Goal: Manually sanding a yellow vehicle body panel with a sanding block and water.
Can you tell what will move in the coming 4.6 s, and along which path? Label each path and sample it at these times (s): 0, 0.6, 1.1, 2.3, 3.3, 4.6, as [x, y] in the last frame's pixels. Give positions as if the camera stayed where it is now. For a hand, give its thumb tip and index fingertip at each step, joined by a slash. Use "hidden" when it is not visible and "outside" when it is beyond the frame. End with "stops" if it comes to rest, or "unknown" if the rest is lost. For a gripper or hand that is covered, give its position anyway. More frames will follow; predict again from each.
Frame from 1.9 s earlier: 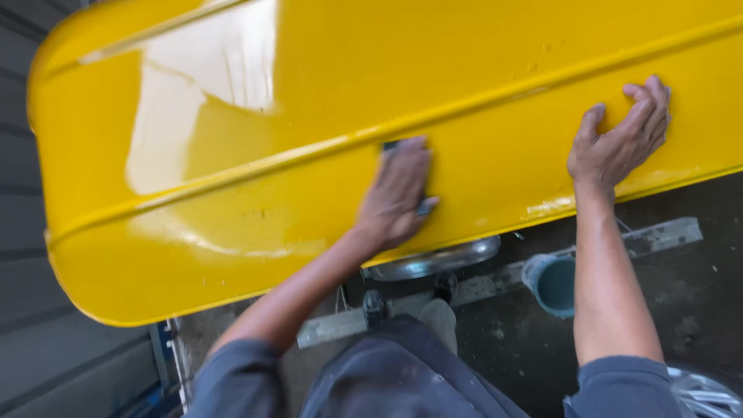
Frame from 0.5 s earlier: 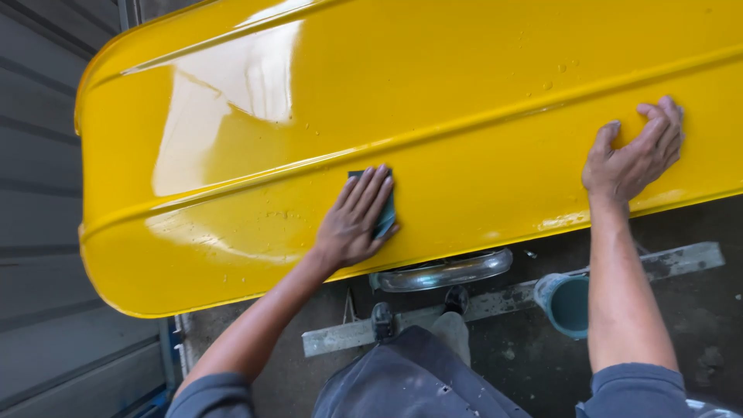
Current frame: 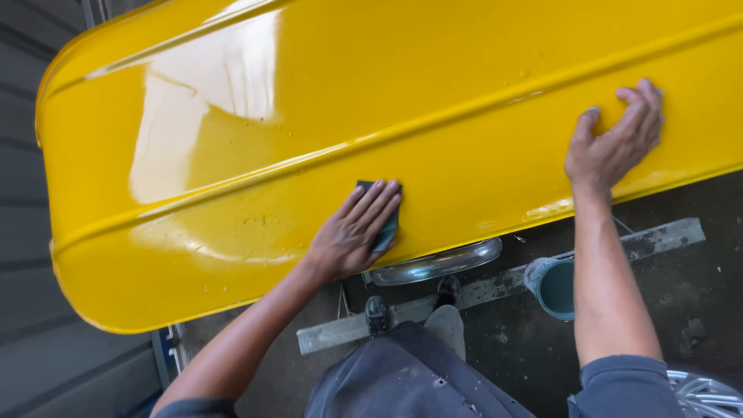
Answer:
blue-green sanding block with sandpaper: [378, 214] [413, 178] [412, 194] [492, 157] [450, 157] [485, 152]
left hand: [411, 227]/[411, 177] [438, 203]/[437, 152] [436, 217]/[437, 167] [487, 195]/[508, 145] [465, 181]/[467, 128] [485, 185]/[494, 134]
right hand: [598, 119]/[620, 95] [595, 121]/[618, 99] [596, 120]/[622, 101] [592, 119]/[617, 102] [592, 121]/[617, 100] [649, 138]/[683, 128]

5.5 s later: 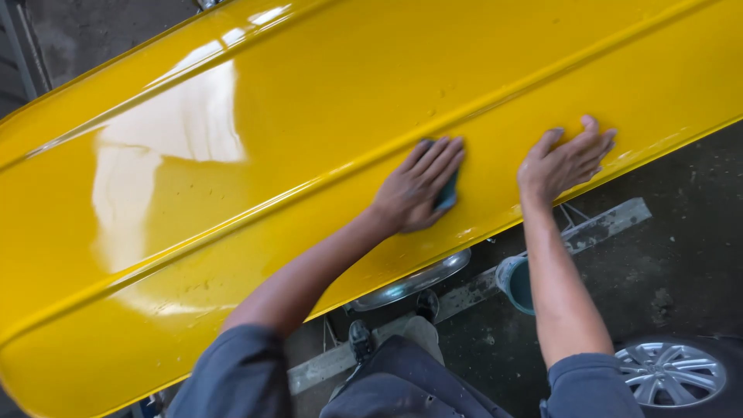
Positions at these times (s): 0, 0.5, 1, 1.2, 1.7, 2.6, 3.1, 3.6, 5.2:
blue-green sanding block with sandpaper: [439, 175] [435, 184] [425, 197] [500, 147] [497, 152] [404, 198] [396, 191] [350, 222] [189, 306]
left hand: [449, 207]/[456, 150] [450, 206]/[460, 156] [442, 221]/[449, 173] [501, 182]/[512, 130] [496, 194]/[508, 141] [427, 214]/[418, 167] [421, 210]/[420, 162] [366, 239]/[366, 191] [221, 285]/[174, 296]
right hand: [555, 127]/[589, 117] [546, 131]/[580, 119] [547, 106]/[570, 84] [555, 107]/[565, 89] [554, 107]/[565, 89] [551, 106]/[565, 89] [547, 109]/[565, 92] [553, 118]/[566, 97] unknown

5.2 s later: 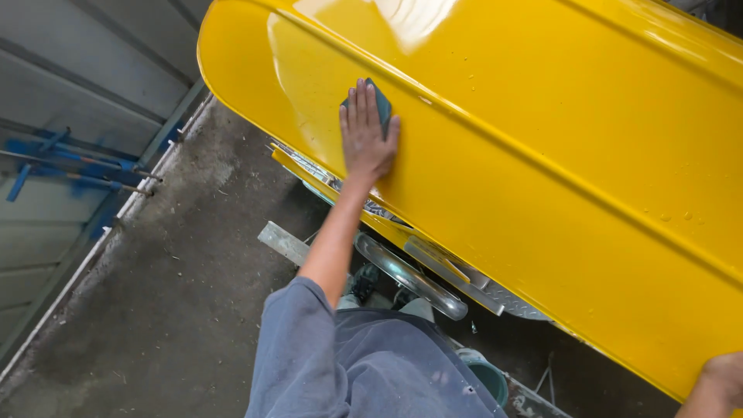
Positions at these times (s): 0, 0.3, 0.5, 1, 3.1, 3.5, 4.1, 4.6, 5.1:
blue-green sanding block with sandpaper: [370, 109] [455, 190] [349, 115] [327, 140] [326, 149] [327, 138] [314, 149] [278, 144] [255, 128]
left hand: [403, 124]/[374, 91] [474, 199]/[459, 159] [380, 124]/[347, 97] [361, 148]/[323, 127] [364, 151]/[320, 135] [370, 147]/[334, 128] [341, 141]/[294, 133] [301, 133]/[256, 124] [278, 124]/[231, 108]

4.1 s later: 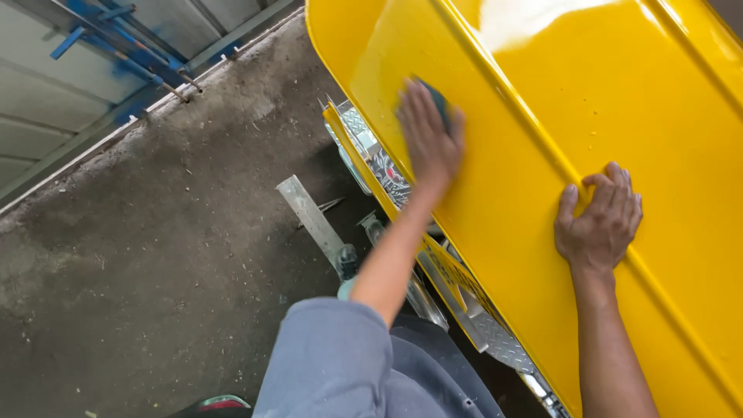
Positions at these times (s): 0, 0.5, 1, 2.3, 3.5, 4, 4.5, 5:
blue-green sanding block with sandpaper: [428, 110] [397, 91] [384, 65] outside outside [428, 39] [434, 92] [399, 69]
left hand: [459, 113]/[417, 86] [426, 90]/[384, 62] [409, 71]/[371, 36] outside [403, 6]/outside [438, 47]/outside [450, 101]/[439, 48] [416, 87]/[401, 40]
right hand: [573, 190]/[590, 186] [586, 203]/[600, 200] [536, 157]/[576, 135] [511, 128]/[555, 107] [522, 148]/[552, 139] [523, 153]/[553, 144] [520, 167]/[549, 160] [523, 166]/[549, 162]

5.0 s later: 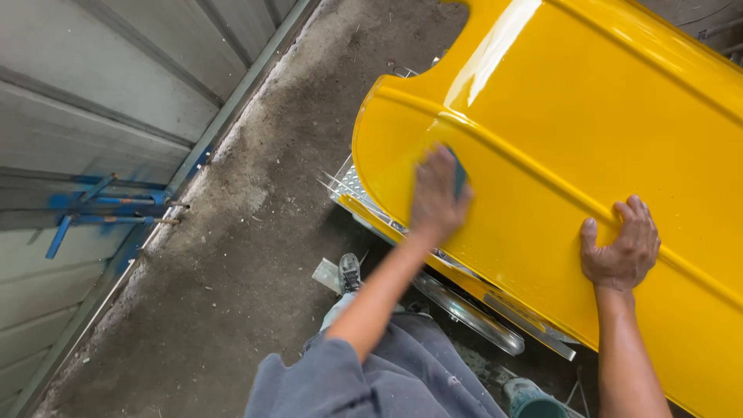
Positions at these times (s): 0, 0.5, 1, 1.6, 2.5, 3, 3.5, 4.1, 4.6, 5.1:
blue-green sanding block with sandpaper: [447, 175] [386, 123] [374, 110] [434, 132] [388, 99] [457, 161] [405, 123] [407, 114] [380, 105] [411, 124]
left hand: [468, 185]/[442, 151] [413, 130]/[380, 104] [408, 127]/[380, 98] [450, 137]/[417, 106] [419, 104]/[387, 80] [480, 171]/[452, 132] [431, 116]/[400, 89] [424, 105]/[394, 85] [414, 104]/[386, 79] [429, 118]/[398, 90]
right hand: [592, 223]/[616, 214] [597, 219]/[619, 212] [597, 214]/[618, 206] [596, 209]/[617, 201] [603, 206]/[622, 198] [607, 206]/[627, 198] stops

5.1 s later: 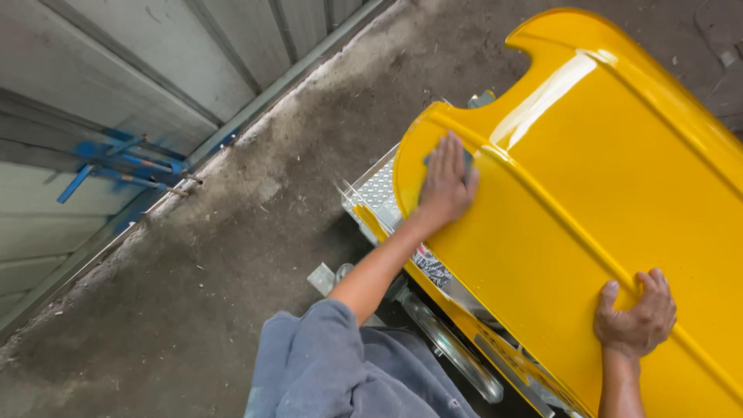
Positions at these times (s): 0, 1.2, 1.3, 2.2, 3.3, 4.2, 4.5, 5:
blue-green sanding block with sandpaper: [450, 165] [447, 148] [439, 130] [447, 161] [436, 197] [434, 180] [440, 196] [480, 204]
left hand: [468, 164]/[447, 132] [478, 165]/[462, 128] [472, 150]/[450, 118] [485, 176]/[458, 143] [463, 188]/[420, 166] [460, 172]/[419, 153] [465, 187]/[423, 165] [507, 205]/[472, 169]
right hand: [618, 286]/[638, 281] [619, 280]/[640, 279] [619, 280]/[641, 280] [619, 279]/[640, 276] [615, 274]/[636, 267] [615, 270]/[636, 263] [616, 265]/[637, 259] [621, 268]/[642, 258]

